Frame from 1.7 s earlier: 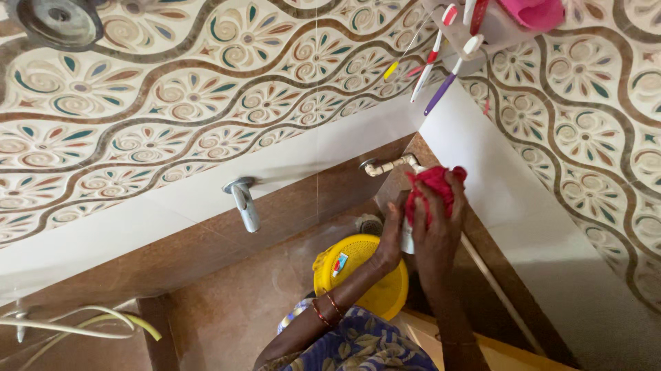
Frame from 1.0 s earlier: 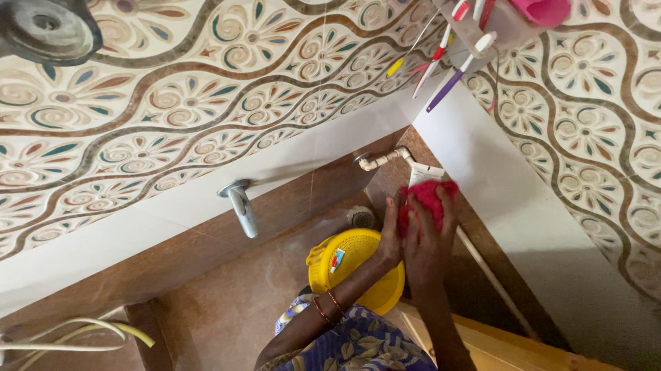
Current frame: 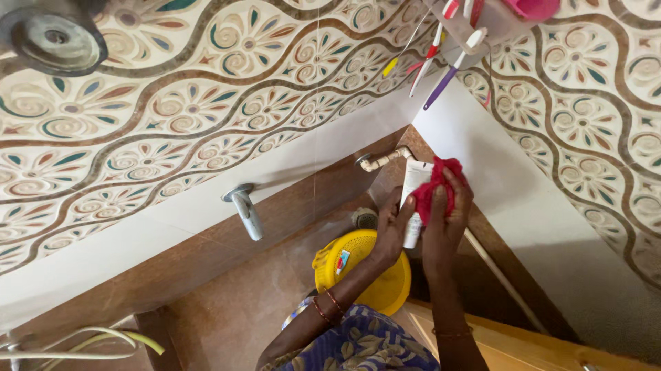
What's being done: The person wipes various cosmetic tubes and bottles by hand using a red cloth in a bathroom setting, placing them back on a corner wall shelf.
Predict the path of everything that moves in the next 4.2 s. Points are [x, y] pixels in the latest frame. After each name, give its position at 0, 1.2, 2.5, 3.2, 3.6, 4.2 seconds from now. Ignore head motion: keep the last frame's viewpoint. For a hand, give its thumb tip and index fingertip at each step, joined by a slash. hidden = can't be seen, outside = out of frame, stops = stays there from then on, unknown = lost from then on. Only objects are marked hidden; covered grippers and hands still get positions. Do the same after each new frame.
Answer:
red cloth: [438, 189] [422, 208] [416, 203] [428, 209] [429, 230] [447, 210]
white cosmetic tube with teal lettering: [415, 201] [418, 203] [410, 186] [417, 190] [418, 182] [420, 176]
left hand: [410, 197]/[419, 186] [409, 195]/[425, 197] [379, 183]/[414, 179] [407, 184]/[422, 181] [408, 168]/[428, 169] [435, 172]/[422, 163]
right hand: [434, 189]/[437, 172] [416, 221]/[413, 199] [401, 220]/[399, 200] [419, 220]/[426, 198] [426, 227]/[439, 204] [434, 231]/[450, 198]

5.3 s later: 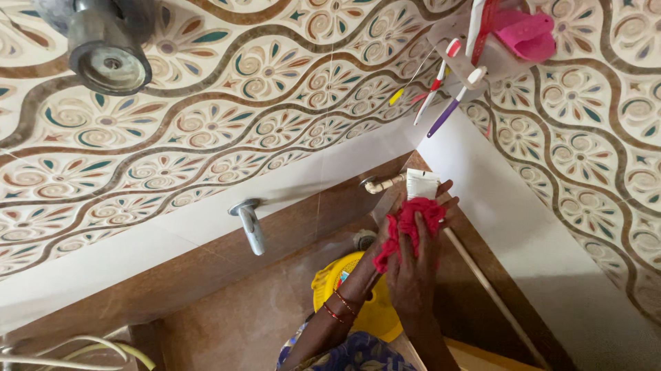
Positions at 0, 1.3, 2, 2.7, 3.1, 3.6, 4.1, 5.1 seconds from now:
red cloth: [413, 225] [429, 198] [444, 194] [427, 212] [439, 191] [435, 189] [446, 231] [416, 225]
white cosmetic tube with teal lettering: [419, 201] [413, 208] [419, 225] [427, 197] [416, 215] [413, 209] [418, 204] [409, 203]
left hand: [410, 195]/[442, 187] [423, 198]/[429, 190] [403, 191]/[437, 192] [398, 184]/[442, 192] [401, 187]/[433, 188] [407, 184]/[428, 181] [426, 190]/[427, 201] [378, 186]/[420, 188]
right hand: [400, 245]/[409, 213] [430, 215]/[435, 197] [428, 215]/[436, 192] [416, 231]/[424, 209] [424, 211]/[433, 189] [414, 208]/[434, 187] [427, 244]/[441, 224] [401, 243]/[407, 223]

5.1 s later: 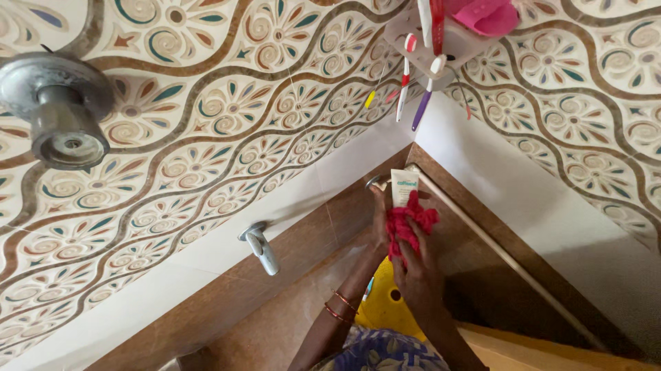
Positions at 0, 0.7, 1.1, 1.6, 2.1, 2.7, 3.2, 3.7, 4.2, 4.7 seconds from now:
red cloth: [409, 225] [432, 208] [453, 197] [458, 200] [441, 212] [441, 193] [441, 206] [447, 205] [438, 180] [477, 172]
white cosmetic tube with teal lettering: [404, 202] [412, 195] [423, 215] [423, 224] [419, 200] [426, 200] [416, 188] [431, 184] [421, 214] [429, 215]
left hand: [370, 191]/[412, 186] [407, 183]/[421, 198] [426, 195]/[425, 182] [431, 207]/[427, 188] [408, 183]/[418, 193] [413, 175]/[421, 190] [405, 168]/[415, 180] [432, 186]/[423, 166] [423, 199]/[430, 195] [423, 206]/[431, 200]
right hand: [398, 244]/[400, 224] [421, 228]/[442, 204] [455, 181]/[446, 183] [438, 192]/[438, 185] [450, 205]/[451, 190] [434, 193]/[444, 187] [436, 210]/[435, 197] [438, 216]/[448, 196] [429, 194]/[438, 170] [488, 170]/[489, 156]

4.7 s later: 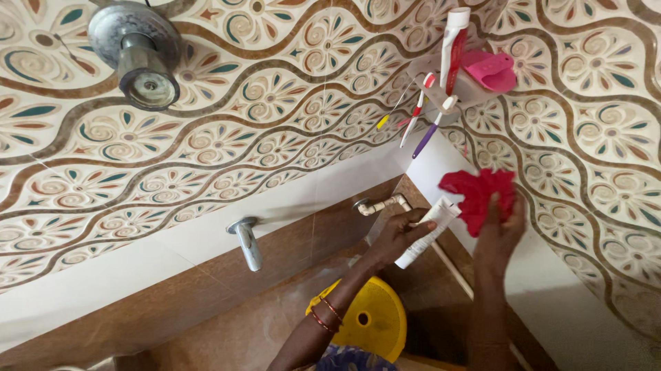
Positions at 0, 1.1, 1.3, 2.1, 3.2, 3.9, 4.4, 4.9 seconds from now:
red cloth: [479, 196] [422, 222] [465, 226] [408, 217] [437, 208] [406, 220] [409, 222] [408, 228]
white cosmetic tube with teal lettering: [429, 231] [410, 212] [421, 224] [413, 211] [420, 218] [412, 209] [411, 208] [404, 203]
left hand: [425, 221]/[431, 219] [385, 193]/[415, 194] [417, 207]/[425, 204] [386, 202]/[416, 204] [398, 202]/[417, 205] [378, 201]/[404, 196] [383, 201]/[407, 207] [394, 196]/[410, 198]
right hand: [489, 195]/[491, 185] [422, 234]/[421, 217] [482, 221]/[471, 208] [404, 222]/[413, 202] [418, 208]/[428, 200] [398, 225]/[399, 210] [401, 229]/[401, 214] [401, 230]/[405, 217]

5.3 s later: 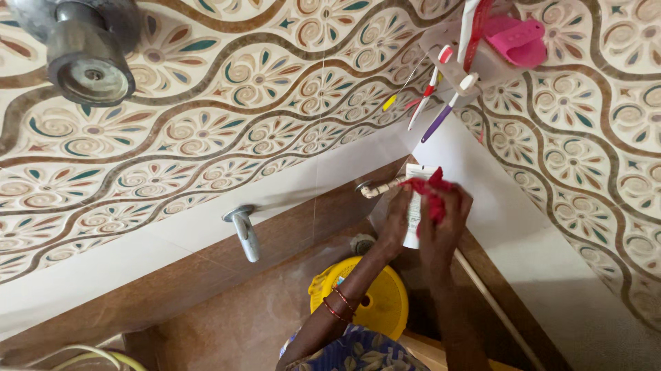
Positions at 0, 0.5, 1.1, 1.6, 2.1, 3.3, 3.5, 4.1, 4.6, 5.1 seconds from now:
red cloth: [433, 196] [449, 217] [429, 200] [426, 198] [432, 198] [401, 241] [419, 217] [433, 199] [441, 195] [451, 205]
white cosmetic tube with teal lettering: [416, 205] [414, 198] [416, 215] [409, 223] [412, 224] [406, 205] [417, 215] [415, 227] [419, 227] [423, 231]
left hand: [408, 187]/[425, 192] [403, 185]/[414, 182] [400, 198]/[428, 202] [378, 194]/[417, 189] [381, 194]/[422, 192] [367, 193]/[419, 198] [379, 202]/[419, 195] [389, 213]/[414, 196] [390, 210]/[419, 203] [399, 207]/[430, 205]
right hand: [428, 199]/[433, 187] [446, 210]/[459, 190] [420, 213]/[425, 195] [417, 209]/[423, 186] [420, 209]/[427, 189] [393, 240]/[399, 223] [410, 224]/[415, 205] [416, 214]/[424, 192] [424, 209]/[432, 187] [429, 217]/[440, 198]

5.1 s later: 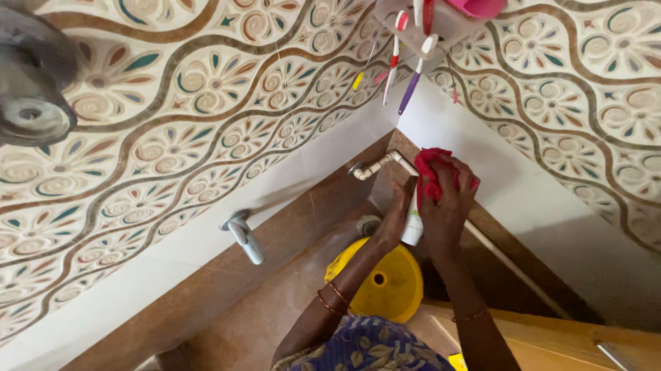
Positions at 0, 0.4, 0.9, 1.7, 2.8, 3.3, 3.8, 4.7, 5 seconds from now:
red cloth: [438, 173] [438, 174] [445, 168] [454, 154] [415, 233] [419, 225] [495, 225] [437, 213] [432, 187]
white cosmetic tube with teal lettering: [417, 204] [414, 201] [420, 202] [417, 187] [409, 210] [414, 219] [389, 206] [416, 205] [414, 205]
left hand: [388, 185]/[420, 177] [391, 179]/[418, 167] [399, 181]/[421, 166] [388, 181]/[421, 164] [376, 206]/[416, 203] [385, 208]/[422, 208] [392, 194]/[397, 218] [413, 196]/[419, 216] [413, 204]/[412, 194]
right hand: [419, 189]/[425, 168] [423, 190]/[430, 165] [429, 190]/[439, 163] [431, 171]/[443, 142] [409, 242]/[409, 220] [413, 242]/[416, 224] [478, 231]/[484, 227] [435, 197]/[452, 185] [442, 196]/[459, 176]

